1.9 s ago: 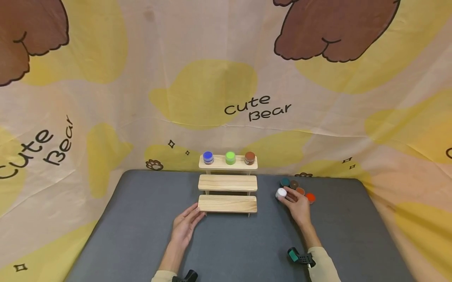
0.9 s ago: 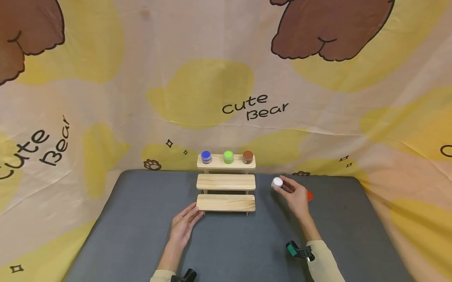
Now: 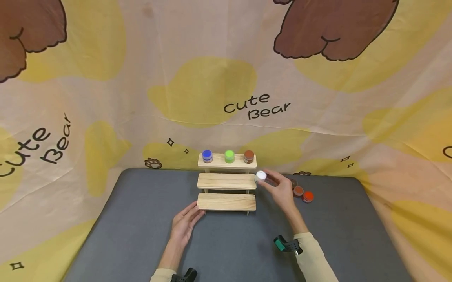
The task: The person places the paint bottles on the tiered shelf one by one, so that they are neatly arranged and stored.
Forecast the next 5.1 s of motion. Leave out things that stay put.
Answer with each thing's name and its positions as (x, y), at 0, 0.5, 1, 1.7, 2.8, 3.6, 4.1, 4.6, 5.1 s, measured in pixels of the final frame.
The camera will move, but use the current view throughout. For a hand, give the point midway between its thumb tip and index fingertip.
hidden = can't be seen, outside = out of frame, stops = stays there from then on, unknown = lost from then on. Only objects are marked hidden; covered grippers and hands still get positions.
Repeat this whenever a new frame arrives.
white-capped paint bottle: (261, 176) (247, 175) (237, 175) (221, 179) (205, 177) stops
right hand: (259, 176) (244, 175) (233, 175) (217, 178) (202, 177) (205, 177) (223, 178) (247, 178) (269, 179)

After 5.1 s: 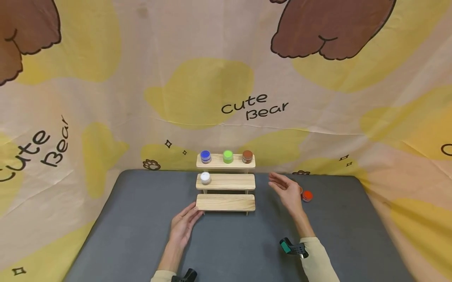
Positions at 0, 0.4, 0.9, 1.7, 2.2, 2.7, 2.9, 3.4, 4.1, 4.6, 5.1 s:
red-capped paint bottle: (307, 196) hidden hidden (307, 196) (307, 195) (306, 195) (307, 194) (309, 191) (304, 186) (291, 187) (280, 183)
right hand: (268, 179) (281, 182) (300, 187) (306, 195) (305, 195) (304, 195) (304, 195) (307, 191) (302, 185) (288, 187) (278, 184)

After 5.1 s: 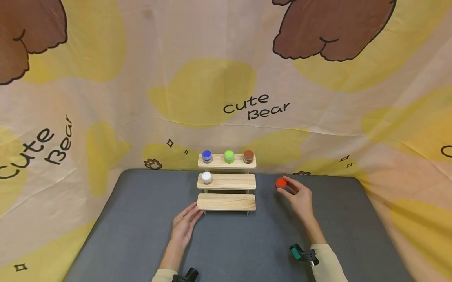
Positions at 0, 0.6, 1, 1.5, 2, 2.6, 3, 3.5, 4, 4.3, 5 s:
red-capped paint bottle: (281, 183) (263, 179) (251, 179) (239, 179) (231, 178) stops
right hand: (278, 184) (260, 180) (248, 179) (236, 178) (227, 177) (224, 178) (228, 176) (249, 173) (274, 175) (285, 178) (296, 187)

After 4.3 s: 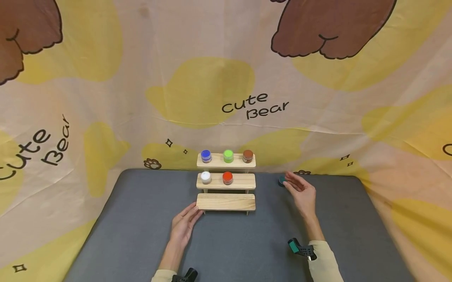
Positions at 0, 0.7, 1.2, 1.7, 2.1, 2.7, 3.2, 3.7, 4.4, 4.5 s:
orange-brown-capped paint bottle: (298, 190) (298, 189) (298, 190) (297, 190) (297, 189) (290, 184) (281, 181) (273, 179) (257, 178) (255, 180)
right hand: (284, 178) (296, 187) (297, 189) (296, 190) (295, 190) (288, 184) (279, 181) (271, 178) (255, 178) (252, 179)

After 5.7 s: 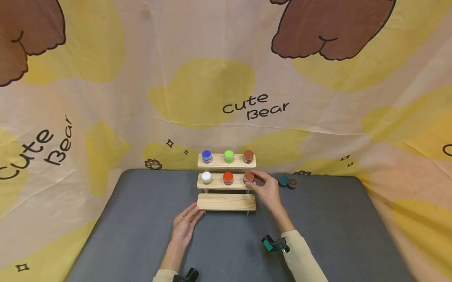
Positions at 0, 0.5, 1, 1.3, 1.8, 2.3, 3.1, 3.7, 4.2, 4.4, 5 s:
dark-brown-capped paint bottle: (292, 183) (292, 183) (292, 183) (292, 183) (292, 183) (292, 183) (293, 182) (292, 183) (295, 190) (295, 193) (286, 199)
right hand: (245, 177) (246, 177) (258, 176) (266, 176) (279, 178) (293, 179) (292, 183) (292, 184) (295, 190) (294, 193) (284, 199)

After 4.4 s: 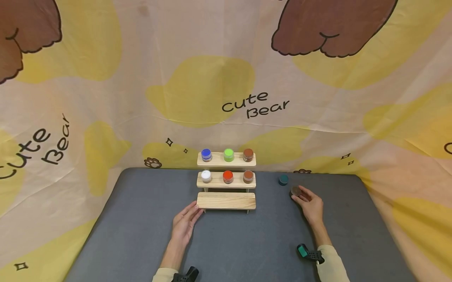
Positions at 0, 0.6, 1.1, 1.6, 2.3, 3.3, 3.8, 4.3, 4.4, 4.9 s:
dark-brown-capped paint bottle: (295, 192) (286, 198) (274, 196) (263, 194) (250, 195) (226, 197) (218, 197) stops
right hand: (294, 191) (284, 198) (271, 196) (260, 195) (246, 195) (222, 197) (215, 197) (215, 198) (216, 199) (229, 197)

